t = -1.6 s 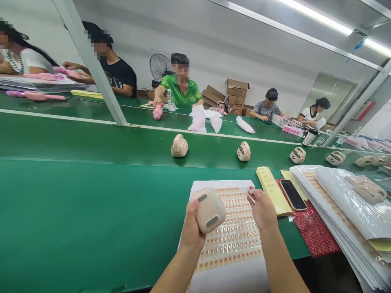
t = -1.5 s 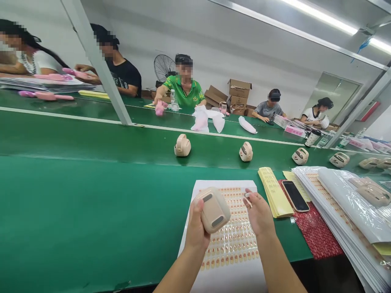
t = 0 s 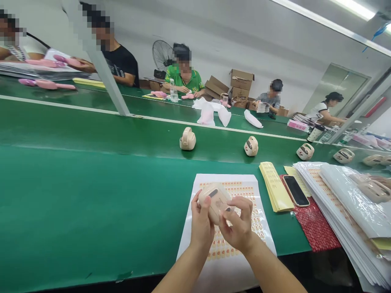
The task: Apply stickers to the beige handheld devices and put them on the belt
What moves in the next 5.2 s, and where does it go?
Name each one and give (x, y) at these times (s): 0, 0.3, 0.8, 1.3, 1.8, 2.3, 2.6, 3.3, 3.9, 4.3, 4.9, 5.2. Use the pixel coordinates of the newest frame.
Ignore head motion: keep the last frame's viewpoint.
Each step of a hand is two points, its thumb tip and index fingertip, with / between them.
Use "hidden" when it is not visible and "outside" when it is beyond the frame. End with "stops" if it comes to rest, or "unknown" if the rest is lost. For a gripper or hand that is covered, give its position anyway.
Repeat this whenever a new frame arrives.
beige handheld device with handle: (217, 203) (197, 210) (198, 212) (196, 208) (192, 214) (202, 215) (201, 215) (202, 215) (178, 213) (186, 219) (212, 250) (213, 251)
orange oval sticker: hidden hidden hidden hidden hidden hidden hidden hidden (187, 275) (202, 246) (219, 238) (221, 241)
left hand: (205, 193)/(204, 190) (181, 202)/(189, 194) (186, 203)/(192, 197) (178, 203)/(193, 196) (172, 215)/(189, 200) (186, 216)/(198, 201) (186, 215)/(201, 199) (190, 214)/(203, 200) (158, 215)/(170, 202) (179, 227)/(175, 204) (199, 276)/(200, 226) (203, 276)/(203, 230)
right hand: (224, 212)/(221, 216) (275, 181)/(275, 185) (277, 185)/(276, 184) (193, 276)/(188, 266) (213, 218)/(215, 223) (212, 213)/(213, 218) (212, 215)/(210, 216) (215, 210)/(215, 205) (191, 273)/(191, 258) (205, 248)/(206, 253) (217, 232)/(222, 236) (219, 235)/(224, 240)

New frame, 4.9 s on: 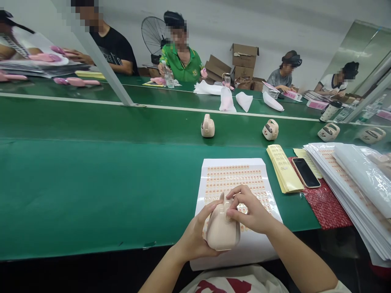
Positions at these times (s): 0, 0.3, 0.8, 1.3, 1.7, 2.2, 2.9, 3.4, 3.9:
beige handheld device with handle: (222, 227) (223, 228) (224, 227) (224, 228) (223, 226) (227, 233) (210, 211) (217, 198) (179, 193)
orange oval sticker: (228, 216) (230, 219) (229, 218) (228, 218) (227, 215) (232, 223) hidden hidden hidden
left hand: (212, 248)/(210, 206) (216, 248)/(213, 210) (223, 249)/(216, 208) (227, 249)/(215, 209) (226, 247)/(215, 209) (229, 253)/(220, 215) (184, 207)/(213, 196) (221, 210)/(210, 189) (188, 197)/(177, 186)
right hand: (226, 211)/(232, 215) (229, 214)/(233, 218) (230, 213)/(234, 218) (234, 214)/(228, 217) (231, 223)/(228, 187) (226, 211)/(224, 201) (235, 212)/(235, 214) (211, 210)/(215, 208) (196, 190)/(190, 189)

